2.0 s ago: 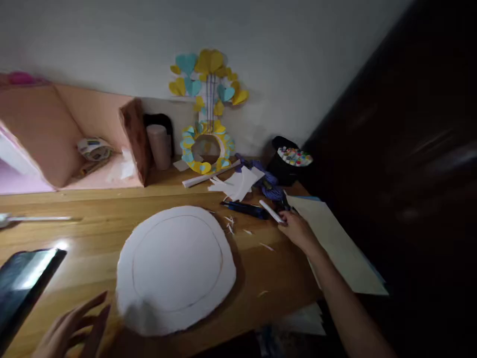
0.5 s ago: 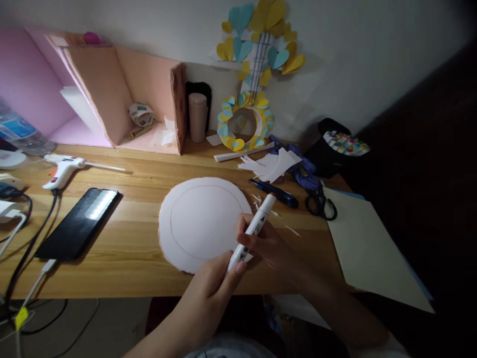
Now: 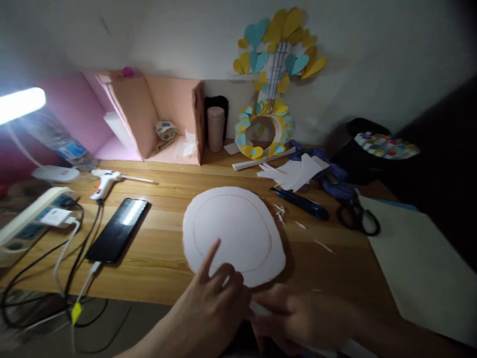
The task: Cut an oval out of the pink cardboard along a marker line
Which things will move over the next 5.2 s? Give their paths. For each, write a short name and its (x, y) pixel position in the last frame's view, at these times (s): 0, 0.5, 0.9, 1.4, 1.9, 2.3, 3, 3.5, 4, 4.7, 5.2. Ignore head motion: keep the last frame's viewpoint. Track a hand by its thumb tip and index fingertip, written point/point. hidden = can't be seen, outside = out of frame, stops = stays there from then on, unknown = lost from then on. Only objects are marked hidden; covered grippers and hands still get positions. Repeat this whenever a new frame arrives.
pale pink oval cardboard: (234, 236) (234, 236) (234, 236) (223, 215) (221, 216) (221, 214) (214, 225) stops
white marker pen: (287, 323) (307, 310) (290, 265) (301, 249) (315, 266) (302, 237) (290, 212) (292, 217) (297, 225) (300, 242) (302, 272)
small white marker cap: (203, 278) (166, 274) (169, 238) (171, 206) stops
left hand: (246, 303)/(240, 298) (175, 278)/(174, 283) (176, 207)/(172, 206) (219, 224)/(222, 218) (230, 272)/(250, 257) (217, 268)/(233, 261) (228, 271)/(234, 245) stops
right hand: (253, 326)/(260, 345) (296, 310)/(304, 319) (278, 254)/(273, 266) (298, 235)/(281, 219) (285, 248)/(280, 252) (278, 226)/(274, 221) (267, 209)/(269, 210) (270, 214)/(273, 217) (273, 222)/(275, 223) (274, 239)/(277, 240) (272, 264)/(274, 265)

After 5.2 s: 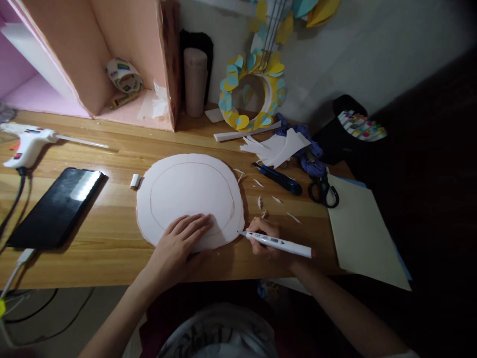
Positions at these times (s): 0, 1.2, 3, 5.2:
white marker pen: (277, 244) (280, 217) (279, 228) (281, 249)
right hand: (250, 238)/(252, 239) (256, 212)/(257, 211) (257, 223)/(256, 221) (251, 241)/(255, 242)

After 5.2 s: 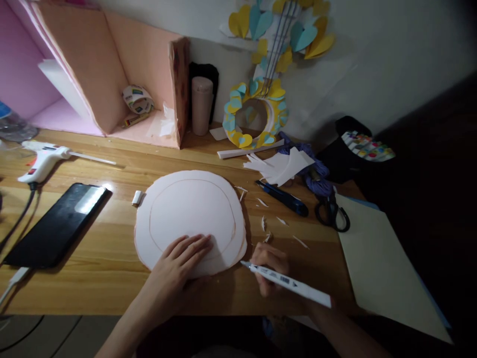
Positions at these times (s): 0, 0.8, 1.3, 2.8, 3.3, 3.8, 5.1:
pale pink oval cardboard: (190, 223) (196, 212) (223, 197) (179, 179) (179, 212) (180, 248) (178, 247)
white marker pen: (288, 283) (295, 240) hidden (286, 209) (270, 201) stops
dark blue utility knife: (284, 198) (284, 198) (284, 198) (284, 198) (280, 192) (276, 216) (248, 217)
left hand: (205, 273)/(215, 245) (153, 228)/(158, 227) (179, 234)/(188, 224) (150, 212)/(149, 197) unknown
right hand: (255, 269)/(259, 271) (271, 223)/(266, 217) unknown

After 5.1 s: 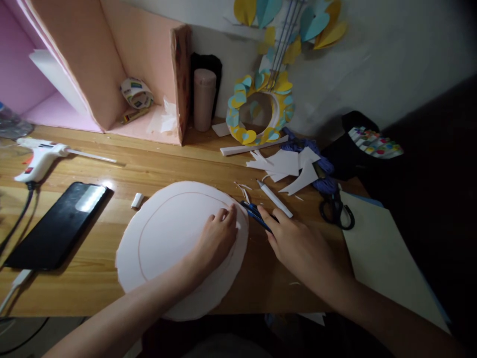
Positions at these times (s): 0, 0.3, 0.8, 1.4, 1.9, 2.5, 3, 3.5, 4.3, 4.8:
pale pink oval cardboard: (183, 247) (183, 246) (183, 247) (182, 245) (183, 246) (183, 247) (184, 247) (183, 247) (182, 249) (194, 248)
dark blue utility knife: (258, 218) (259, 218) (255, 218) (264, 232) (286, 247) (261, 224) (260, 224) (256, 220) (293, 220) (307, 214)
right hand: (277, 229)/(261, 208) (277, 232)/(261, 210) (274, 230)/(259, 211) (288, 249)/(268, 224) (296, 256)/(282, 231) (270, 235)/(261, 213) (271, 236)/(261, 213) (271, 231)/(257, 210) (301, 234)/(296, 211) (264, 214)/(257, 211)

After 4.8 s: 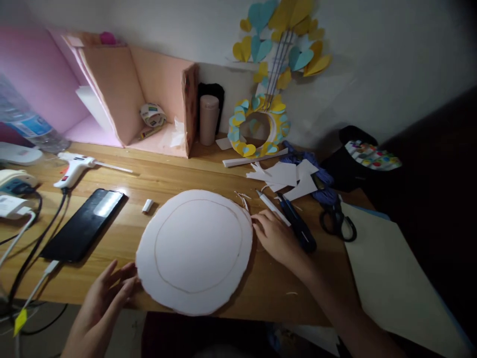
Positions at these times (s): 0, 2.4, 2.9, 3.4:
pale pink oval cardboard: (195, 251) (189, 242) (200, 214) (178, 218)
right hand: (262, 222)/(255, 219) (272, 236)/(265, 203) (276, 223)/(278, 203) (295, 226)/(299, 217)

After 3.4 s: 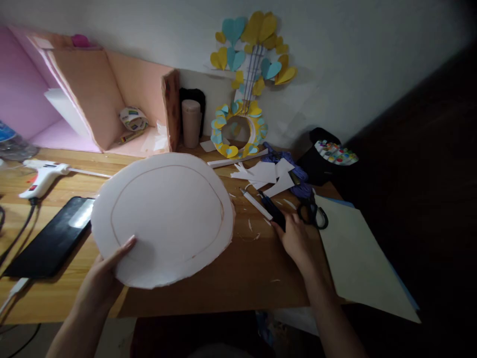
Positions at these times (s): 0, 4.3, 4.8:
pale pink oval cardboard: (163, 220) (190, 177) (189, 173)
left hand: (139, 242)/(134, 225) (167, 190)/(163, 179) (168, 189)/(164, 177)

